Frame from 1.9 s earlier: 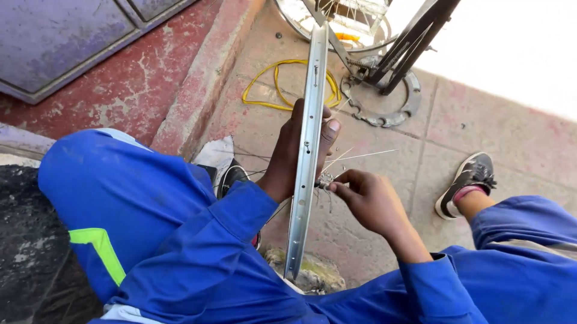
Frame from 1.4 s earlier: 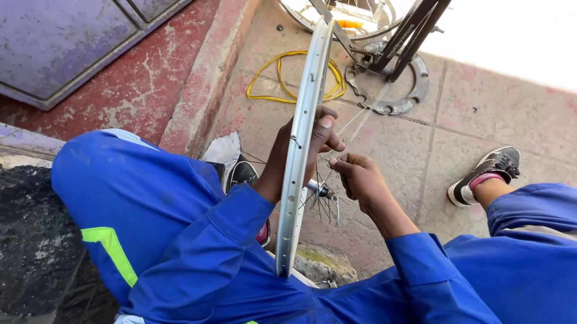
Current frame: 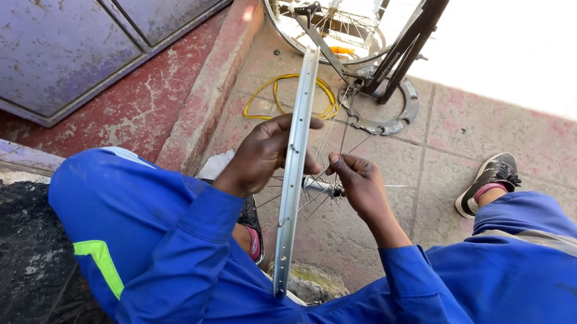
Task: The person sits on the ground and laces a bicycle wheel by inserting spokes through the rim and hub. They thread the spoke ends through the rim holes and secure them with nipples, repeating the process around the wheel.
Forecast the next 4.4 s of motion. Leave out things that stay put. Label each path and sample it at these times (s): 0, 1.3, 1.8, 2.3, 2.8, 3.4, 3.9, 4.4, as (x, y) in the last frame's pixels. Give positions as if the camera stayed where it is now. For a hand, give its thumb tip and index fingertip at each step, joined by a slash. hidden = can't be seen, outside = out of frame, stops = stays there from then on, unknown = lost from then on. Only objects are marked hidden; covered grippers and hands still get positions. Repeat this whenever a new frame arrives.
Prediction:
wheel hub with spokes: (321, 186) (308, 211) (312, 214) (306, 215) (305, 214) (306, 219) stops
thin metal spoke: (343, 144) (314, 157) (316, 161) stops
left hand: (299, 133)/(318, 123) (315, 140)/(327, 146) (318, 143)/(329, 149) stops
right hand: (331, 154)/(326, 174) (332, 214)/(345, 217) (325, 188)/(331, 196) (318, 200)/(302, 164) (319, 203)/(311, 205) (324, 215)/(322, 211) (323, 217)/(313, 216) (322, 217)/(318, 215)

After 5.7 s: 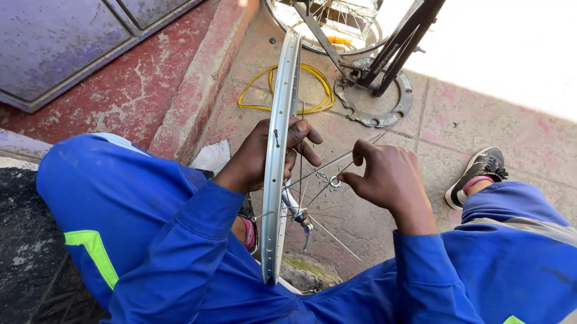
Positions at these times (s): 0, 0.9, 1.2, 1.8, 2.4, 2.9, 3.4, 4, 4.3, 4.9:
silver bicycle rim: (279, 155) (293, 160) (294, 161) (288, 161) (293, 161) (289, 160) (282, 158) (290, 163) (295, 162) (299, 162)
wheel hub with spokes: (292, 204) (283, 212) (282, 212) (291, 206) (293, 204) (303, 200) (300, 197) (326, 176) stops
thin metal spoke: (302, 148) (309, 156) (309, 154) (307, 153) hidden hidden (303, 148) (335, 130) hidden hidden
thin metal spoke: (334, 162) (325, 147) (322, 146) (316, 143) hidden hidden hidden (352, 114) (348, 111) (339, 106)
left hand: (302, 122)/(313, 138) (318, 140)/(329, 137) (317, 135)/(326, 138) (313, 130)/(325, 138) (319, 136)/(325, 150) (311, 125)/(324, 136) (303, 120)/(318, 127) (282, 114)/(311, 124) (287, 116)/(318, 131) (296, 120)/(313, 146)
right hand: (346, 177)/(362, 165) (313, 174)/(323, 178) (310, 185)/(337, 186) (313, 168)/(319, 178) (315, 163)/(311, 178) (312, 170)/(311, 170) (307, 173)/(301, 170) (338, 134)/(343, 145) (327, 141)/(333, 148) (327, 137)/(334, 143)

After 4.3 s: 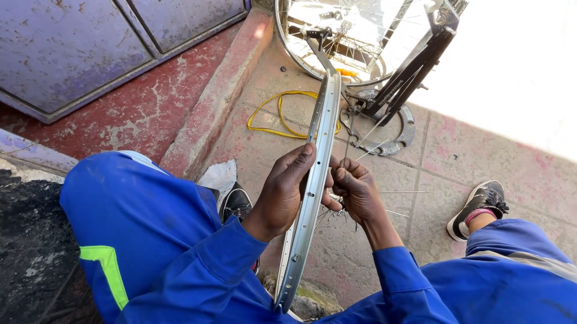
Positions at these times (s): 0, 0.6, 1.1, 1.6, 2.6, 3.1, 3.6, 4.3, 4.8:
silver bicycle rim: (313, 189) (317, 189) (316, 187) (321, 189) (341, 194) (316, 191) (307, 188) (300, 187) (299, 187)
wheel hub with spokes: (335, 203) (335, 200) (336, 200) (331, 191) (321, 170) hidden hidden (262, 194) (257, 195)
thin metal spoke: (359, 143) (351, 138) (354, 138) hidden hidden hidden hidden (307, 107) (302, 105)
left hand: (310, 146)/(335, 161) (318, 151)/(330, 175) (317, 147)/(331, 172) (323, 154)/(335, 178) (339, 177)/(355, 189) (354, 182)/(342, 146) (331, 163)/(333, 171) (324, 139)/(314, 153) (321, 139)/(311, 150)
right hand: (339, 169)/(343, 176) (339, 165)/(344, 171) (340, 164)/(346, 171) (341, 158)/(342, 172) (360, 139)/(361, 151) (328, 162)/(333, 174) (343, 181)/(337, 174) (378, 145)/(361, 136) (357, 151)/(333, 139)

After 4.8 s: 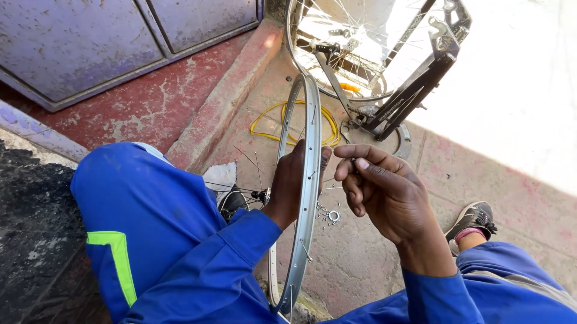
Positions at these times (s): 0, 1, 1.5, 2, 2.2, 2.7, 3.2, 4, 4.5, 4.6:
small spoke nipple: (352, 160) (351, 156) (350, 153) (327, 168) (317, 175) (315, 177) stops
left hand: (330, 149)/(318, 158) (334, 152)/(317, 163) (329, 149)/(315, 159) (322, 153)/(311, 157) (329, 164)/(315, 157) (325, 156)/(313, 160) (326, 158)/(315, 162) (327, 160)/(315, 163) (324, 160)/(312, 161) (329, 164)/(318, 158)
right hand: (364, 162)/(342, 149) (355, 152)/(343, 141) (359, 156)/(353, 145) (330, 179)/(336, 172) (316, 184)/(319, 173) (312, 185)/(313, 176) (308, 184)/(310, 177) (306, 187)/(318, 184) (313, 184)/(314, 178) (305, 185)/(326, 192)

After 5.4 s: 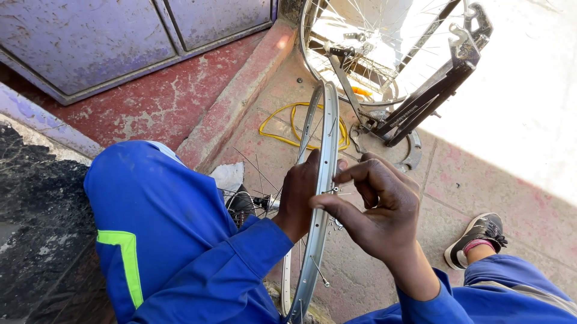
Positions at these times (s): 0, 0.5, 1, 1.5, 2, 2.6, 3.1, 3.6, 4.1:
silver bicycle rim: (317, 201) (319, 201) (319, 201) (320, 200) (318, 200) (319, 199) (319, 199) (323, 199) (334, 200)
wheel hub with spokes: (270, 203) (270, 203) (270, 204) (271, 203) (271, 203) (271, 203) (270, 203) (274, 204) (284, 196)
thin metal spoke: (332, 127) (332, 127) (333, 129) (335, 129) (332, 128) (334, 127) (334, 128) (337, 131) (351, 149)
small spoke nipple: (334, 189) (335, 190) (335, 190) (337, 189) (333, 191) (336, 188) (334, 189) (338, 196) (350, 230)
left hand: (348, 172)/(333, 168) (344, 169)/(331, 171) (339, 172)/(327, 166) (343, 171)/(331, 168) (333, 164)/(329, 170) (328, 163)/(327, 169) (349, 175)/(335, 167) (349, 171)/(335, 175) (363, 183)/(340, 180)
right hand: (314, 204)/(337, 187) (325, 192)/(332, 196) (313, 214)/(331, 182) (324, 194)/(336, 198) (314, 197)/(342, 203) (325, 193)/(332, 192) (311, 203)/(346, 200) (383, 144)/(362, 133) (391, 140)/(378, 138)

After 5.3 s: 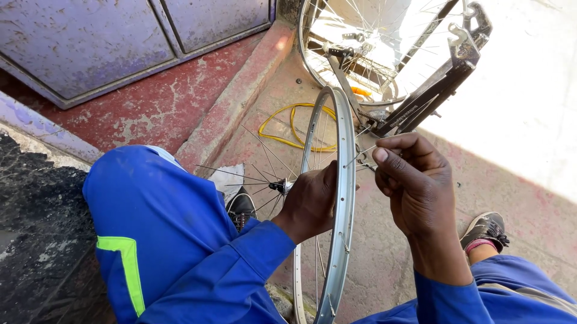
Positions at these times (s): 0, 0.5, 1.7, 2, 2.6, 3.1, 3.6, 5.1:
small spoke nipple: hidden (377, 153) (372, 159) (371, 162) (362, 152) stops
right hand: (380, 153)/(384, 146) (385, 156)/(379, 145) (365, 165)/(359, 154) (383, 170)/(367, 152) (381, 171)/(367, 146) (359, 163)/(372, 155) (367, 159)/(364, 150) (362, 157)/(361, 143)

